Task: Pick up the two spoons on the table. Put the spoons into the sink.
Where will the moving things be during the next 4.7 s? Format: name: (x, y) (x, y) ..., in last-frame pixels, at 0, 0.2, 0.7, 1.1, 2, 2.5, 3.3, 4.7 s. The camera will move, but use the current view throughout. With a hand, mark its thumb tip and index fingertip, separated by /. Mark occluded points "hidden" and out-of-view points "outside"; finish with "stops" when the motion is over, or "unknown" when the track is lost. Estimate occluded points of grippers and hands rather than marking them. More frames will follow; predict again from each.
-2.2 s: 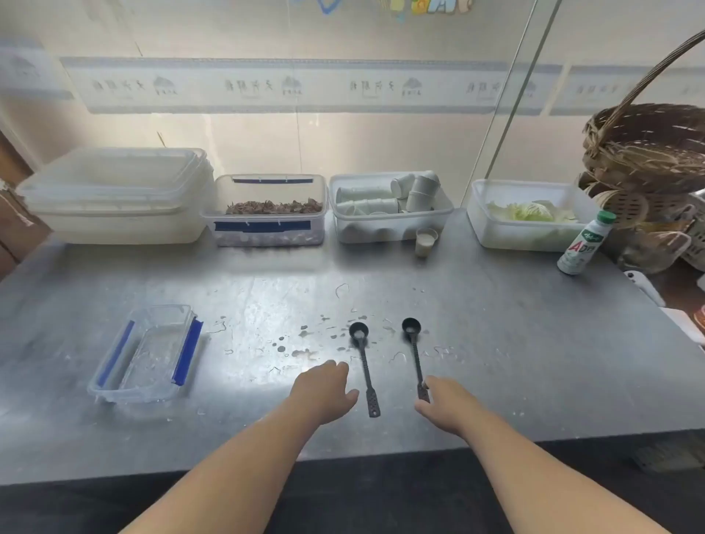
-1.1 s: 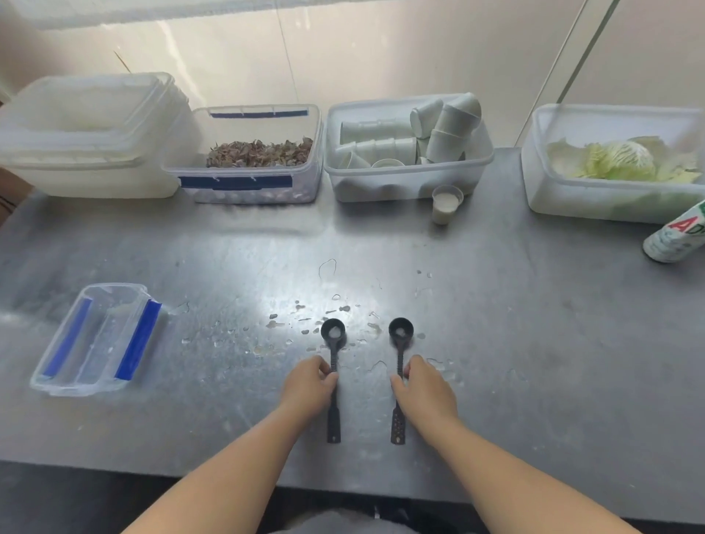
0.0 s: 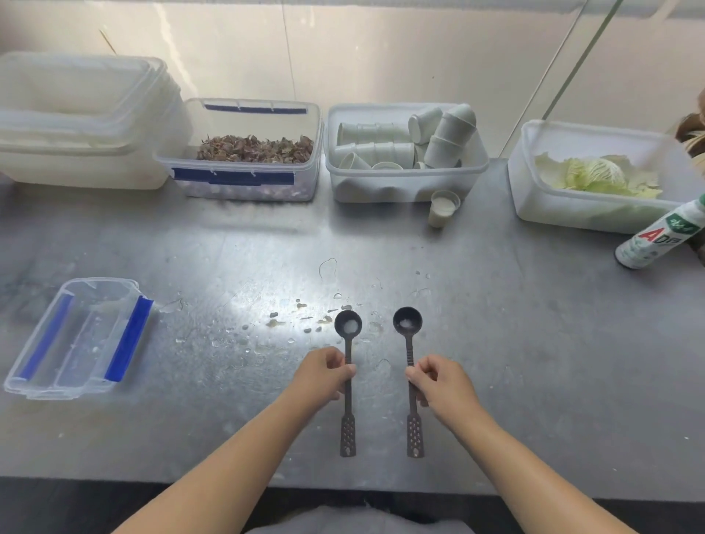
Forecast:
dark long-handled measuring spoon: (348, 382) (361, 380) (332, 358) (259, 371) outside hidden hidden hidden
dark long-handled measuring spoon: (411, 381) (419, 381) (437, 375) (378, 370) outside hidden hidden hidden
left hand: (352, 368)/(342, 373) (365, 359)/(356, 368) (338, 318)/(339, 334) (265, 328)/(275, 340) outside unknown
right hand: (409, 371)/(414, 385) (415, 364)/(420, 380) (425, 332)/(432, 358) (374, 331)/(378, 353) outside unknown

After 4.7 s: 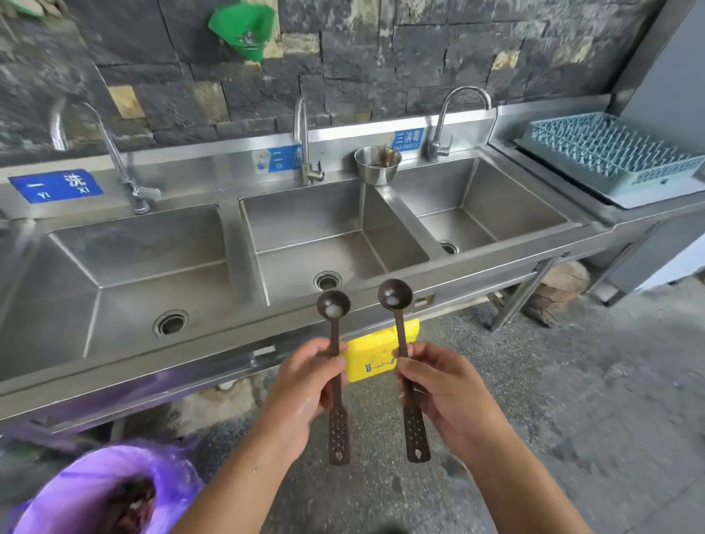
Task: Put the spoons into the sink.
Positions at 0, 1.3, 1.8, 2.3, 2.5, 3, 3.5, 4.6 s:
dark long-handled measuring spoon: (336, 375) (289, 207) (288, 223) (289, 246) (286, 254) (286, 262) (282, 259) (277, 257)
dark long-handled measuring spoon: (405, 369) (321, 190) (306, 214) (303, 248) (300, 252) (295, 256) stops
left hand: (342, 361)/(350, 351) (290, 219)/(293, 215) (290, 234)/(293, 230) (292, 256)/(293, 250) (291, 264)/(292, 258) (286, 269)/(289, 266) (284, 267)/(282, 267) (276, 264)/(276, 265)
right hand: (395, 364)/(397, 361) (321, 211)/(319, 207) (310, 233)/(306, 231) (304, 261)/(302, 260) (301, 265)/(299, 262) stops

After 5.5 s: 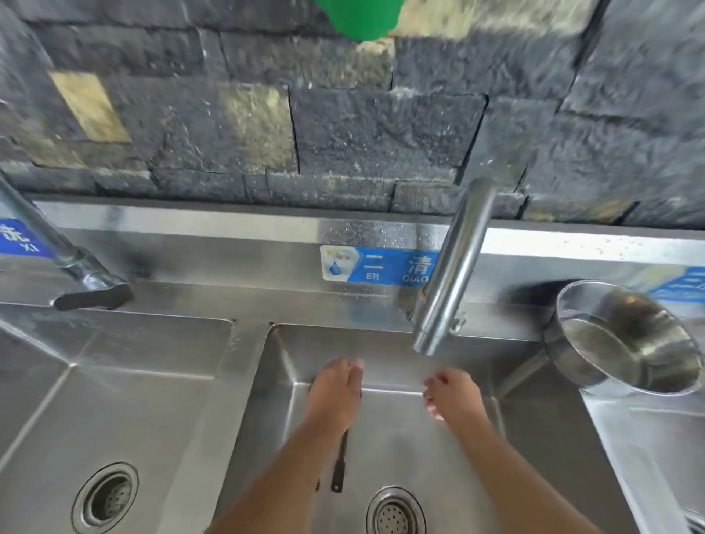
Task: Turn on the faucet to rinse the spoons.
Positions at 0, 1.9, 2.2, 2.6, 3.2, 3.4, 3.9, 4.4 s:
left hand: (357, 363)/(356, 375) (372, 344)/(380, 306) (370, 350)/(385, 321) (367, 351)/(384, 315) (338, 405)/(348, 389) (339, 436)/(347, 424) (337, 443)/(340, 440) (341, 445)/(346, 451)
right hand: (432, 389)/(427, 397) (444, 318)/(432, 313) (442, 317)/(433, 314) (444, 319)/(432, 313) (418, 397)/(422, 377) (382, 424)/(379, 419) (354, 427)/(358, 429) (348, 438)/(350, 444)

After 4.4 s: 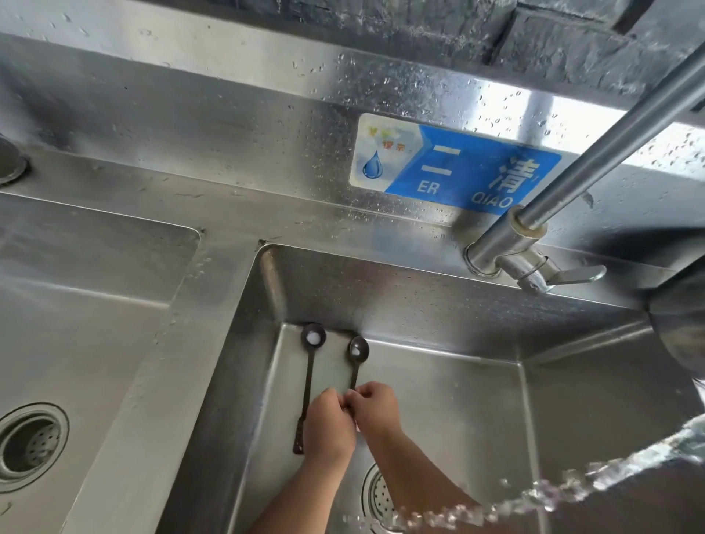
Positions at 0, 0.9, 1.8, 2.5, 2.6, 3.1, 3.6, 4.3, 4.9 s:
dark long-handled measuring spoon: (350, 399) (379, 497) outside outside outside outside outside outside outside
left hand: (339, 406)/(346, 416) (369, 509)/(386, 519) outside outside outside outside outside outside outside
right hand: (347, 397)/(349, 405) (389, 489)/(378, 501) outside/(402, 508) (421, 511)/(396, 496) (422, 524)/(400, 488) (411, 501)/(393, 488) (420, 477)/(403, 489) (417, 458)/(408, 473) (427, 472)/(411, 464)

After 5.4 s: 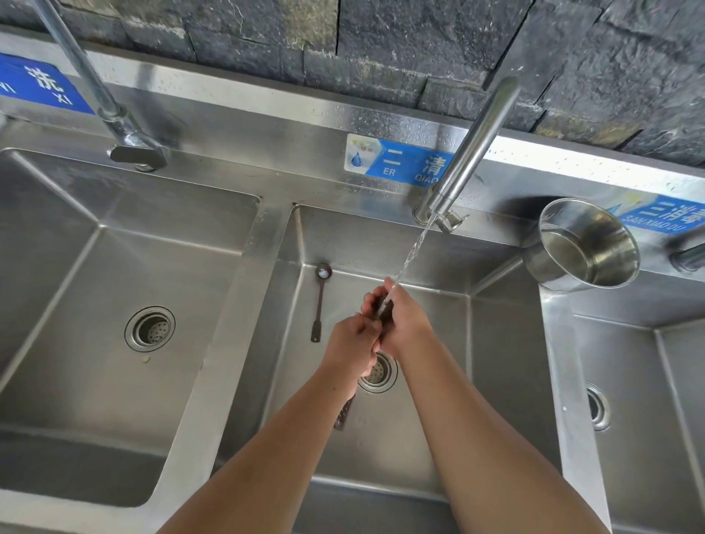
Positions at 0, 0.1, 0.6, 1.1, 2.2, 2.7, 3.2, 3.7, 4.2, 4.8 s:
dark long-handled measuring spoon: (362, 360) (361, 359) (366, 343) (375, 332) (389, 300) (379, 319) (400, 285) (392, 325) (403, 367) (420, 360)
left hand: (374, 325)/(375, 339) (371, 325)/(372, 337) (384, 321)/(386, 336) (397, 282)/(402, 299) (403, 270)/(403, 294) (398, 283)/(402, 292) (395, 306)/(402, 326) (394, 345)/(397, 370) (411, 379)/(409, 408) (427, 374)/(441, 388)
right hand: (383, 284)/(377, 296) (390, 282)/(375, 295) (400, 277)/(376, 289) (396, 264)/(382, 271) (409, 230)/(395, 240) (396, 242)/(385, 258) (421, 212)/(409, 215) (395, 280)/(400, 262) (403, 336)/(421, 301) (419, 363)/(419, 363)

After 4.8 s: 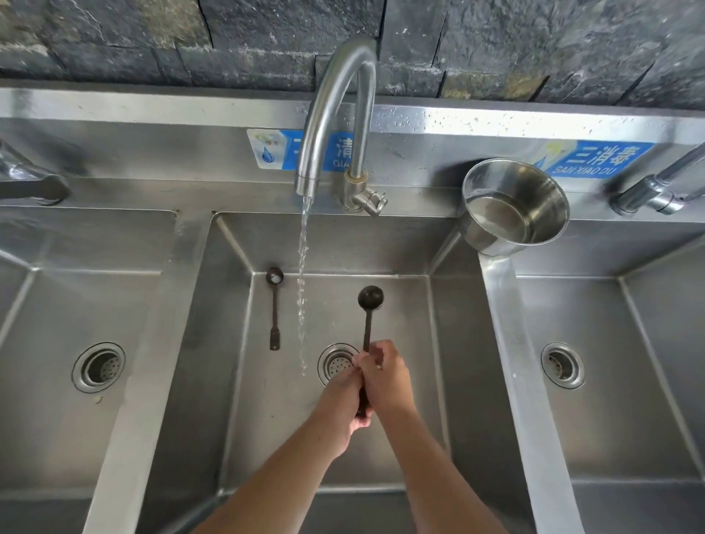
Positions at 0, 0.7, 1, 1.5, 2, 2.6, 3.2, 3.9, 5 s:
dark long-handled measuring spoon: (274, 308) (274, 308) (274, 308) (274, 308) (274, 308) (274, 308) (274, 308) (277, 312) (311, 341)
dark long-handled measuring spoon: (366, 351) (404, 335) (405, 322) (413, 311) (412, 313) (413, 318) (411, 311) stops
left hand: (368, 366)/(379, 378) (400, 374)/(400, 367) (403, 364)/(407, 359) (399, 342)/(405, 344) (404, 337)/(407, 342) (386, 370)/(383, 371) (280, 347)/(283, 348) (273, 324)/(273, 326) (312, 346)/(316, 348)
right hand: (363, 356)/(364, 355) (406, 343)/(401, 343) (409, 329)/(405, 329) (421, 317)/(416, 319) (420, 317)/(418, 318) (417, 329)/(418, 320) (305, 346)/(304, 340) (277, 316)/(278, 309) (308, 343)/(303, 337)

